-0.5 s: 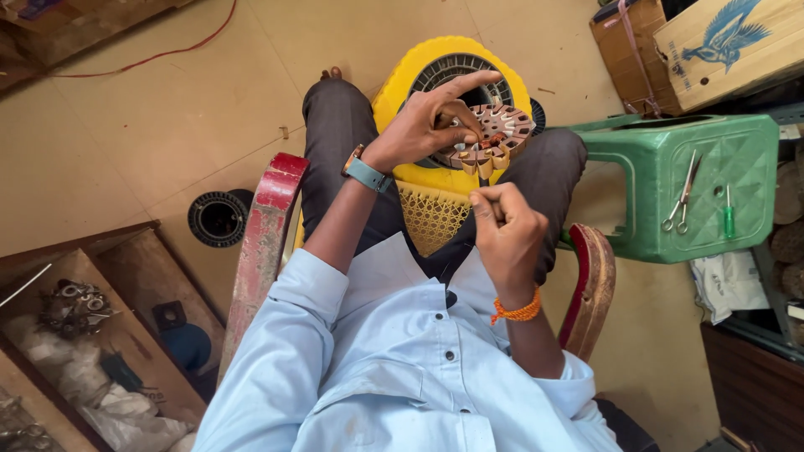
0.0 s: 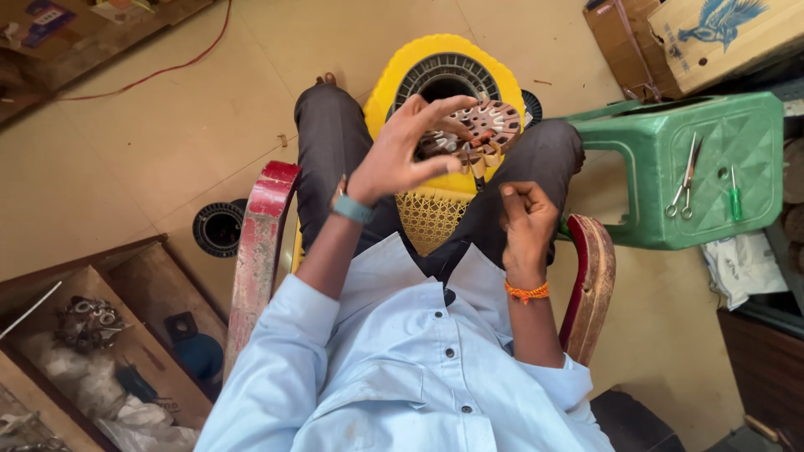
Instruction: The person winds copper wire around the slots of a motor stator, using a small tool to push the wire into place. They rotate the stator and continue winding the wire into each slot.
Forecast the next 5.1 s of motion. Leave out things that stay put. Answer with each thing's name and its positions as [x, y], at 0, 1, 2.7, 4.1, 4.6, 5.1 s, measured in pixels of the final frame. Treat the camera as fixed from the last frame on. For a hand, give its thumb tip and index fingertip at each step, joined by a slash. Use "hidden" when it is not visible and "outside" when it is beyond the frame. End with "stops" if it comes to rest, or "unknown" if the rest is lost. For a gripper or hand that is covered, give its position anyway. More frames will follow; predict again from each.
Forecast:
thin copper wire: [495, 181] [487, 117] [468, 178] hidden [495, 144] [471, 100]
left hand: [465, 168]/[468, 99] [455, 153]/[463, 119] [452, 117]/[470, 91] [447, 150]/[454, 110] [452, 161]/[468, 131] [457, 161]/[475, 128]
right hand: [506, 184]/[503, 188] [496, 116]/[496, 105] [460, 191]/[461, 185] [508, 183]/[505, 173] [506, 149]/[504, 137] [454, 79]/[455, 71]

